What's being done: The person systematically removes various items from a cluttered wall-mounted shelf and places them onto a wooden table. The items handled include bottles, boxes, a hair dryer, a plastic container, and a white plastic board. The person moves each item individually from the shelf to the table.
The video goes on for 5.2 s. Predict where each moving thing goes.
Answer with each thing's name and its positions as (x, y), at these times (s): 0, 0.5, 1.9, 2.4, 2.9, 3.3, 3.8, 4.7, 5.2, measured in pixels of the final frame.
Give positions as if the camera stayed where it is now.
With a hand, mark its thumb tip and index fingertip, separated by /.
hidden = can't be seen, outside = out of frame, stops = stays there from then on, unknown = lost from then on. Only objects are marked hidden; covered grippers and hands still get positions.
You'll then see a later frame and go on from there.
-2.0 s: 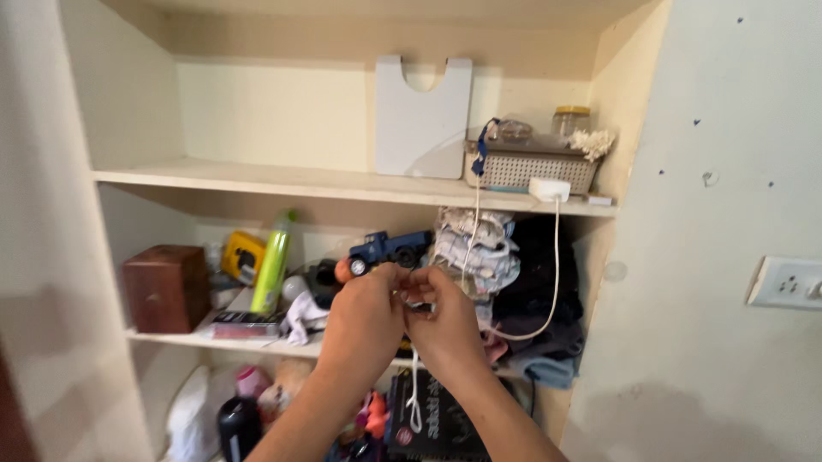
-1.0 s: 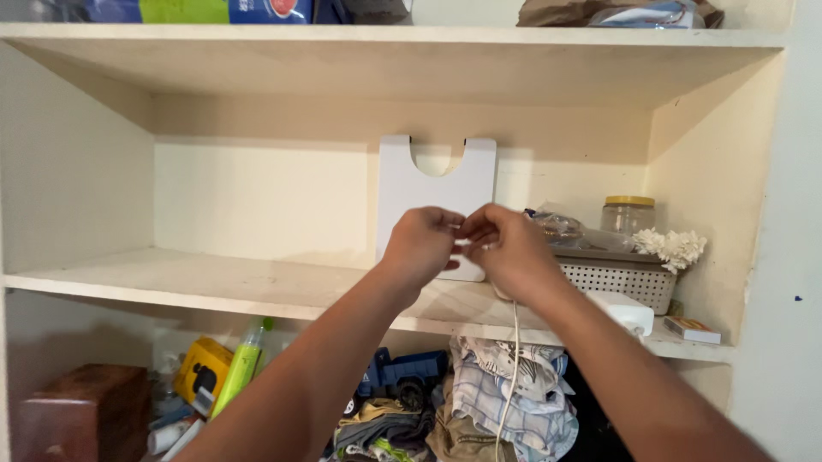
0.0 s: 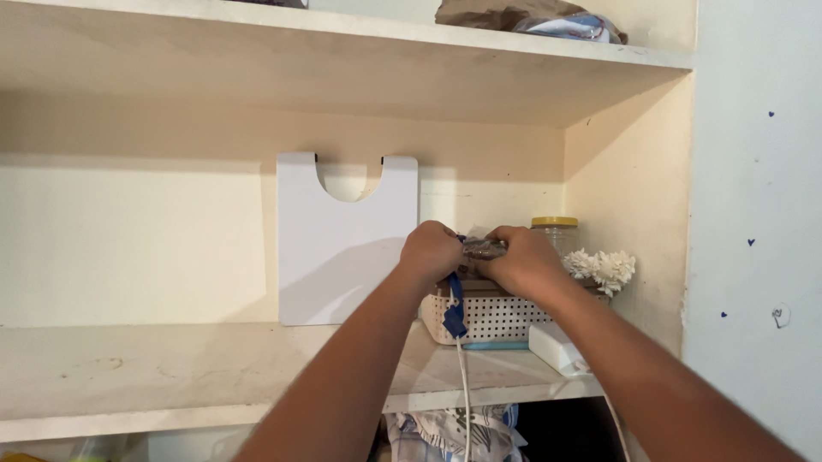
clear plastic bag of bangles: (483, 250) (498, 241) (478, 197) (445, 237) (442, 242) (470, 255) (794, 430) outside outside
left hand: (454, 249)/(455, 246) (455, 265)/(454, 250) (432, 205)/(440, 230) (434, 206)/(450, 222) (426, 219)/(442, 223) (450, 234)/(467, 237) (776, 421)/(683, 331) unknown
right hand: (474, 266)/(487, 246) (504, 249)/(508, 230) (483, 183)/(488, 172) (457, 221)/(457, 229) (448, 233)/(441, 226) (478, 247)/(475, 238) outside/(821, 406) unknown

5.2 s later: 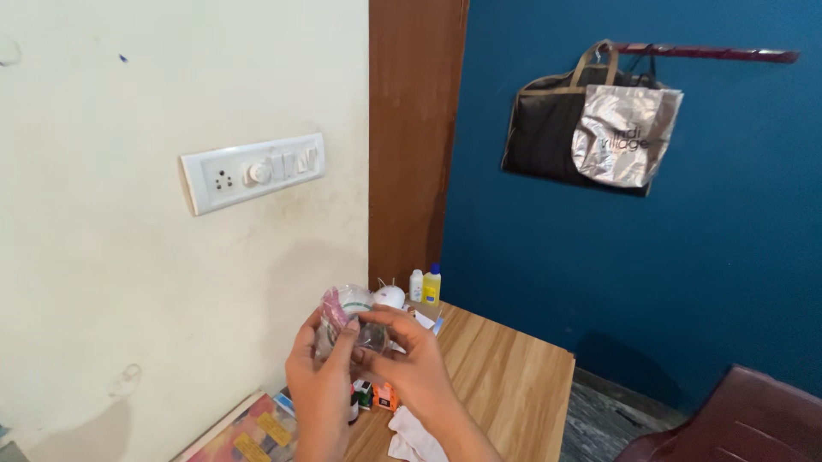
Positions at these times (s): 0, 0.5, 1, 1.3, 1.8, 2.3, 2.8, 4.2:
clear plastic bag of bangles: (352, 325) (413, 304) (449, 304) (448, 297) (419, 292) (425, 292) (432, 278) hidden
left hand: (350, 322)/(336, 304) (408, 310)/(389, 298) (450, 311)/(434, 301) (450, 300)/(437, 296) (432, 300)/(417, 294) (427, 304)/(418, 288) (436, 293)/(428, 273) unknown
right hand: (360, 351)/(361, 317) (422, 305)/(417, 290) (457, 315)/(452, 303) (455, 304)/(449, 295) (427, 303)/(418, 302) (426, 305)/(422, 296) (433, 289)/(425, 280) unknown

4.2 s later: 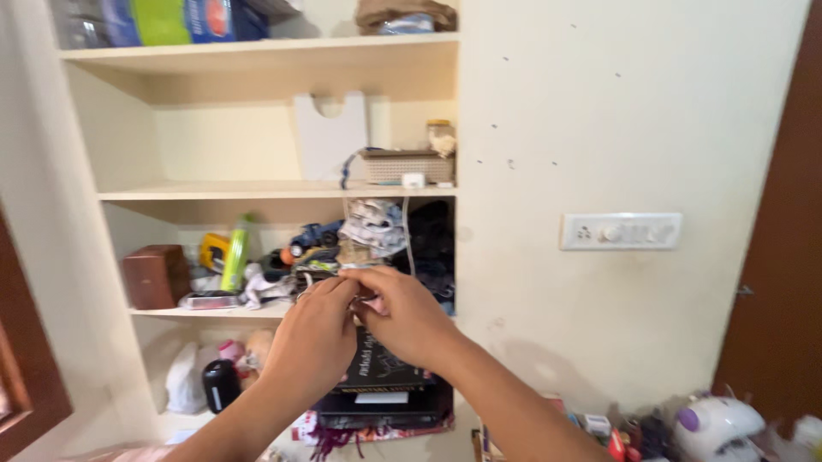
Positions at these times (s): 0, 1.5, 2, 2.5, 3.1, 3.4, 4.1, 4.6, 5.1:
white plastic board with U-shaped notch: (331, 141) (331, 141) (331, 141) (331, 141) (314, 133) (299, 131) (274, 118) (274, 107) (365, 136)
left hand: (344, 319)/(356, 294) (294, 166)/(304, 162) (310, 156)/(283, 148) (317, 167)/(299, 155) (300, 154)/(286, 158) (284, 152)/(274, 157) (261, 139)/(246, 134) (260, 130)/(246, 122) (348, 164)/(335, 152)
right hand: (362, 310)/(343, 273) (310, 174)/(319, 162) (322, 156)/(343, 142) (325, 147)/(363, 127) (324, 147)/(351, 141) (320, 142)/(334, 135) (305, 134)/(313, 130) (317, 130)/(322, 123) (408, 166)/(420, 156)

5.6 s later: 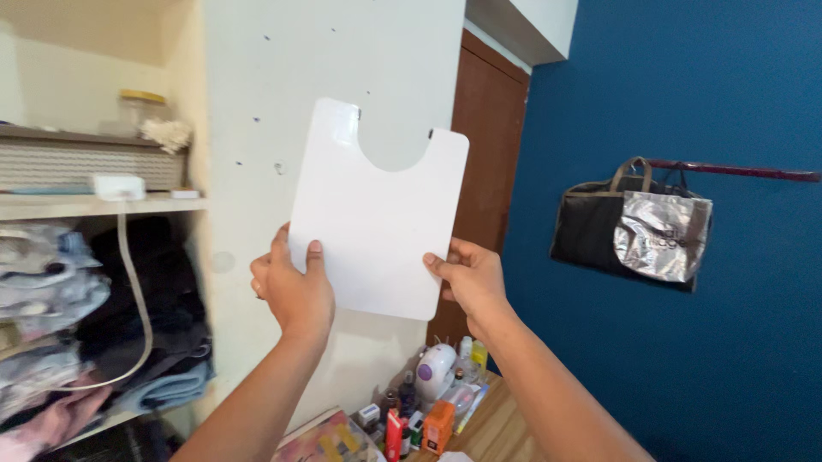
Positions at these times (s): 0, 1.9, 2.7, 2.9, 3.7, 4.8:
white plastic board with U-shaped notch: (379, 221) (519, 391) (518, 401) stops
small white cloth: (455, 457) hidden hidden hidden outside outside
left hand: (316, 248)/(289, 227) (472, 372)/(469, 363) (461, 382)/(458, 376) (451, 378)/(449, 372) outside outside
right hand: (426, 259)/(429, 248) (473, 380)/(472, 385) (461, 401)/(461, 406) (454, 399)/(455, 403) outside outside

